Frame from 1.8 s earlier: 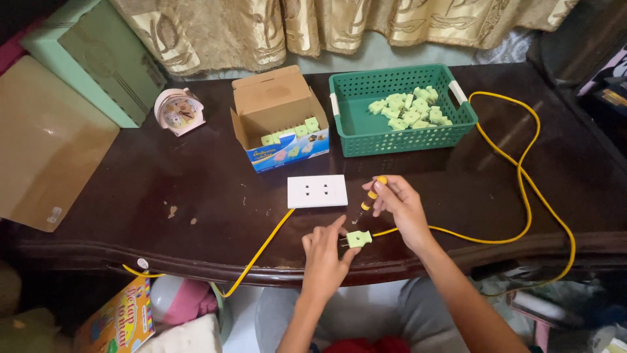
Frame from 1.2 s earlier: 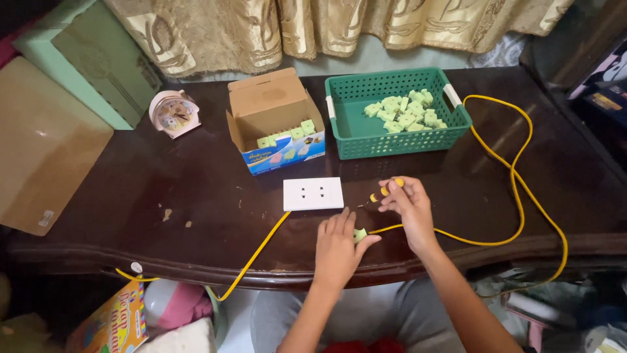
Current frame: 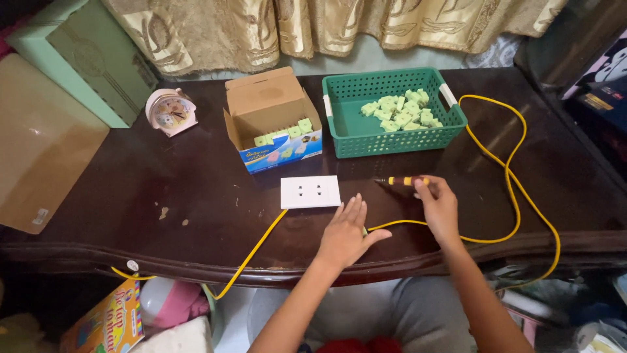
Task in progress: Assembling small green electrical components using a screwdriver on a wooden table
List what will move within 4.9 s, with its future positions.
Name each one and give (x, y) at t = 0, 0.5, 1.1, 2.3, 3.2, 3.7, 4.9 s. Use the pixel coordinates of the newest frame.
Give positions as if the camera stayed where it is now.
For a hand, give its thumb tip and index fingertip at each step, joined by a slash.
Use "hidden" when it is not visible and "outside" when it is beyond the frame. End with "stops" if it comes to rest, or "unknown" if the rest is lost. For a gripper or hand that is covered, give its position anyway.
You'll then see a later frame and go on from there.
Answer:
light green plug: (364, 231) (355, 233) (355, 231) (355, 219) stops
yellow and maroon screwdriver: (403, 181) (394, 182) (398, 185) (398, 185) (398, 185) (398, 185) (387, 185)
left hand: (390, 234)/(363, 206) (358, 247)/(351, 228) (356, 222)/(356, 218) (363, 237)/(354, 212) (351, 215)/(351, 212) (349, 220)/(350, 216) (321, 203)/(322, 205)
right hand: (417, 180)/(420, 178) (397, 199)/(403, 189) (367, 235)/(370, 229) (374, 219)/(375, 217) (372, 217)/(373, 215) (367, 219)/(368, 219) (383, 194)/(389, 184)

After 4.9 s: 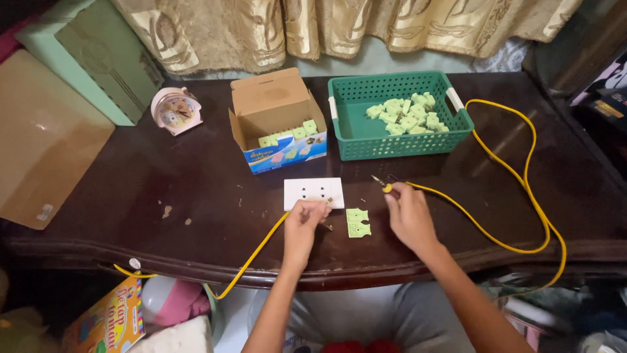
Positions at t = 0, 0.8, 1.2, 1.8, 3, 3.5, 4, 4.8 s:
yellow and maroon screwdriver: (391, 190) (369, 212) (370, 212) (369, 212) (368, 213) (370, 215) (372, 212) (369, 210)
metal plug prong: (328, 201) (344, 200) stops
left hand: (324, 206)/(325, 209) (342, 205)/(339, 198) (341, 207)/(339, 199) (345, 213)/(343, 205) stops
right hand: (387, 199)/(393, 189) (361, 216)/(368, 207) (362, 217)/(367, 206) (362, 216)/(362, 202) (362, 217)/(363, 205) (366, 220)/(371, 211) (363, 217)/(367, 202) (363, 215)/(364, 204)

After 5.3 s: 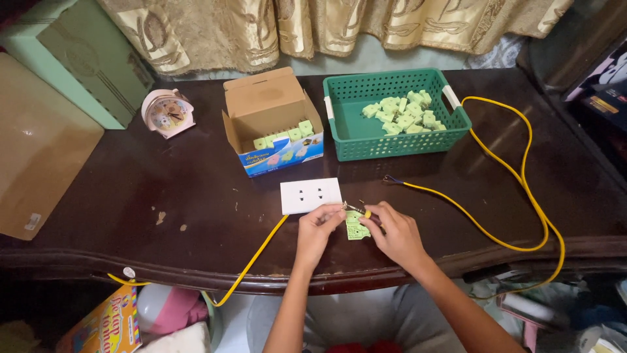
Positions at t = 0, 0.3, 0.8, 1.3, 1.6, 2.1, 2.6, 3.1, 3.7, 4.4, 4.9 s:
yellow and maroon screwdriver: (369, 215) (365, 212) (369, 214) (370, 215) (372, 211) (382, 207) (381, 208) (379, 207) (372, 213) stops
metal plug prong: (344, 205) (345, 205) (344, 204) (345, 207) (347, 204) (351, 224) stops
metal plug prong: hidden hidden hidden hidden hidden hidden hidden (329, 231) (336, 219) (343, 206) (345, 206)
left hand: (344, 214)/(344, 208) (345, 214)/(345, 207) (346, 214)/(345, 207) (346, 215)/(346, 208) (347, 215)/(348, 206) (347, 228)/(352, 224) (341, 231)/(349, 231) (318, 233)/(319, 232) (313, 239)/(319, 233) (339, 215)/(342, 206) (340, 214)/(344, 207)
right hand: (363, 220)/(368, 210) (364, 216)/(363, 206) (363, 218)/(366, 209) (365, 218)/(367, 215) (367, 215)/(370, 212) (375, 207)/(377, 204) (375, 207)/(376, 205) (375, 208)/(376, 206) (365, 219)/(371, 210) stops

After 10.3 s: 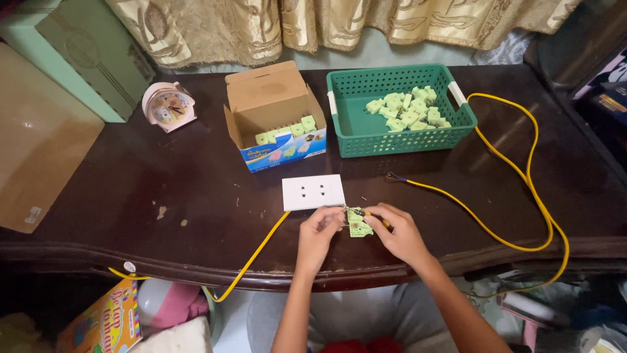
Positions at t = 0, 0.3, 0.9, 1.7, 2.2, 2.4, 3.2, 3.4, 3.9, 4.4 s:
yellow and maroon screwdriver: (373, 217) (375, 220) (371, 218) (376, 222) (384, 222) (393, 213) (403, 224) (407, 227) (417, 238) (417, 238)
left hand: (343, 217)/(345, 209) (344, 218)/(345, 211) (344, 218)/(345, 211) (345, 220)/(348, 215) (343, 217)/(347, 211) (350, 225)/(350, 218) (353, 239)/(354, 237) (358, 239)/(350, 240) (355, 233)/(347, 219) (338, 217)/(336, 209)
right hand: (367, 216)/(360, 213) (363, 227)/(363, 204) (368, 217)/(361, 216) (367, 222)/(367, 222) (367, 220)/(372, 211) (375, 209)/(386, 203) (358, 217)/(360, 208) (363, 221)/(364, 214) (364, 231)/(364, 223) (354, 235)/(356, 232)

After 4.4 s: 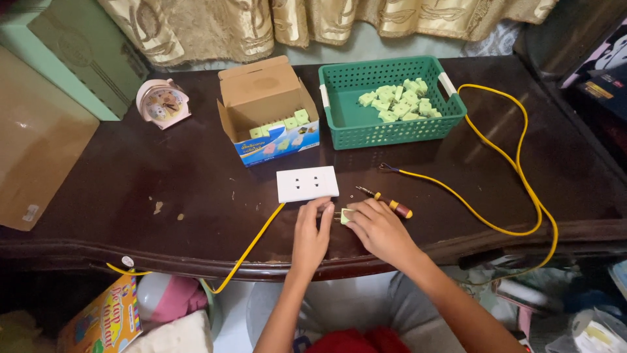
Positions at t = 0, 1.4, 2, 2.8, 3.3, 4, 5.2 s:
light green plug: (348, 216) (356, 209) (352, 195) (338, 193) (336, 194) (336, 196) (330, 196)
yellow and maroon screwdriver: (387, 202) (387, 202) (387, 202) hidden hidden hidden (345, 207)
left hand: (331, 207)/(329, 199) (355, 209)/(349, 211) (355, 212)/(350, 195) (338, 199)/(336, 192) (336, 198)/(335, 192) (333, 199)/(337, 194) (326, 200)/(331, 195)
right hand: (347, 224)/(349, 221) (358, 208)/(354, 199) (361, 200)/(355, 188) (359, 191)/(363, 186) (349, 185)/(349, 182) (339, 194)/(342, 184) (356, 215)/(361, 206)

